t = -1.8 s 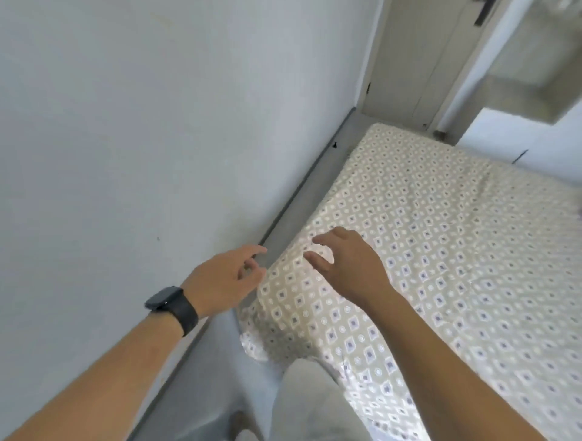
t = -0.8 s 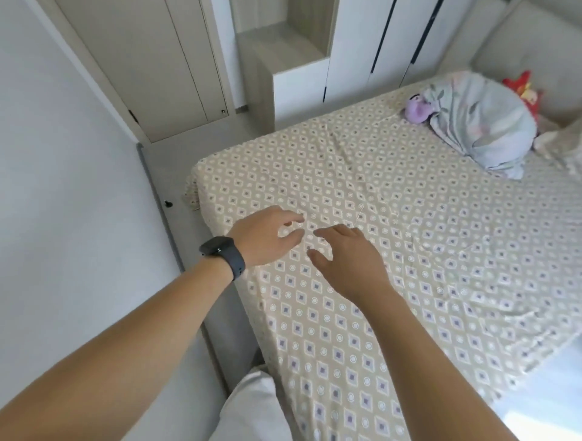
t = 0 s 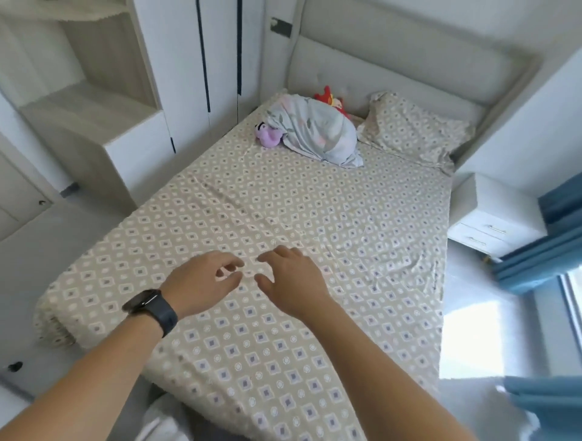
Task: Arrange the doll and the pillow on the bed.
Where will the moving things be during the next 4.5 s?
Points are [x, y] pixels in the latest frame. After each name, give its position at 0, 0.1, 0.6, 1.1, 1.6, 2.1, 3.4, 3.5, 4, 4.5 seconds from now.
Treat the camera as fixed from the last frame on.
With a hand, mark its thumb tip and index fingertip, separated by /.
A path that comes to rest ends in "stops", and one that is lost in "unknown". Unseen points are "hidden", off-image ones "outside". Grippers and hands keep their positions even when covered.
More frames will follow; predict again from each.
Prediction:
left hand: [241, 272]/[245, 265] [227, 250]/[233, 244] [143, 186]/[156, 185] [61, 122]/[73, 127] [59, 102]/[70, 108] [93, 55]/[102, 62] [249, 65]/[253, 72] [256, 67]/[258, 73] [290, 45]/[291, 50] [313, 70]/[314, 72]
right hand: [257, 273]/[259, 254] [252, 248]/[258, 233] [172, 176]/[186, 167] [74, 118]/[95, 116] [57, 100]/[80, 102] [81, 40]/[100, 44] [245, 50]/[258, 55] [255, 53]/[268, 57] [295, 44]/[304, 50] [311, 84]/[317, 95]

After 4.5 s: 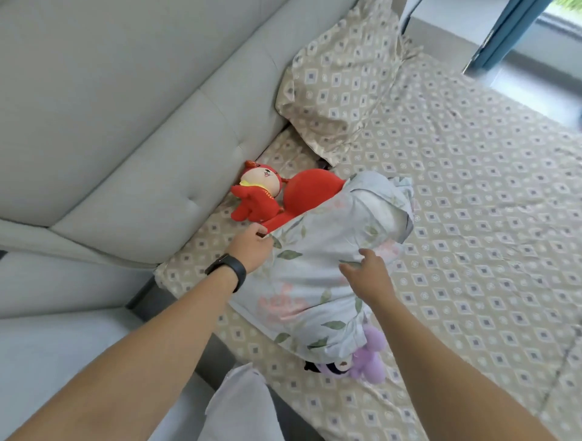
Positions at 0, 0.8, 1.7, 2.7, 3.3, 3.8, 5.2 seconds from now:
pale blue floral pillow: [316, 264] [324, 287] [393, 310] [229, 178] [237, 187] [218, 201] [218, 201]
large red plush dog with black ears: [307, 193] [307, 193] [307, 193] [307, 193] [295, 218] [307, 213] [313, 174]
small red plush dog with yellow collar: [257, 193] [260, 200] hidden [302, 302] stops
left hand: [270, 238]/[268, 234] [244, 203]/[242, 198] [416, 268]/[383, 257] [113, 192]/[110, 179] [199, 211]/[203, 197] [290, 241]/[284, 222] [303, 178]/[316, 186]
right hand: [342, 264]/[361, 249] [320, 252]/[322, 253] [534, 328]/[513, 310] [234, 100]/[228, 96] [264, 180]/[276, 167] [332, 218]/[336, 214] [316, 203]/[324, 176]

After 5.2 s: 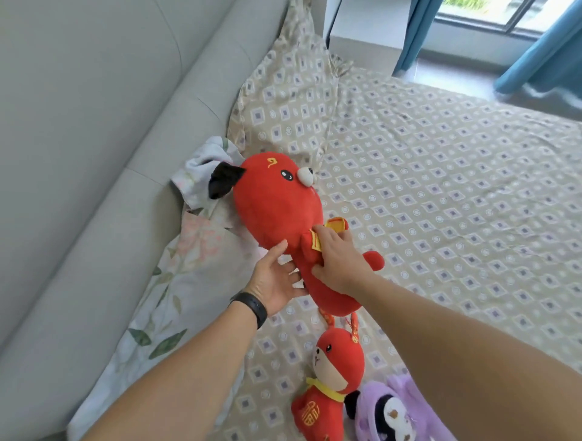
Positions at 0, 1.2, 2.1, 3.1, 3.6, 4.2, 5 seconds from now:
large red plush dog with black ears: [293, 223] [267, 172] stops
small red plush dog with yellow collar: [330, 382] [330, 382] [300, 269] [277, 257] stops
purple plush doll: [393, 414] [393, 414] [393, 414] [393, 414] [389, 414] [370, 279] [348, 150]
left hand: [293, 244]/[309, 246] [315, 281]/[294, 268] [296, 278]/[276, 266] [351, 350]/[337, 340] [403, 438]/[357, 396] [382, 293]/[357, 251] [346, 152]/[338, 123]
right hand: [316, 266]/[313, 230] [344, 269]/[337, 242] [303, 243]/[310, 232] [390, 322]/[393, 312] [414, 414]/[425, 400] [389, 290]/[390, 287] [336, 275]/[347, 247]

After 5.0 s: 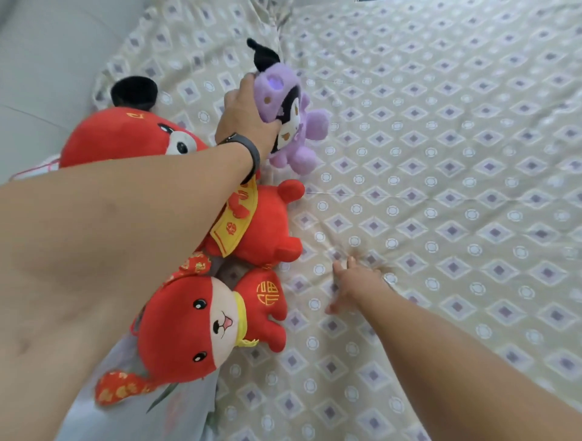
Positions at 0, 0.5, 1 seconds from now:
purple plush doll: [286, 116] [277, 138] [262, 128]
left hand: [281, 121]/[256, 77] [281, 145]/[237, 103] [292, 179]/[281, 155]
right hand: [327, 311]/[337, 260] [322, 313]/[336, 260] [334, 316]/[350, 279]

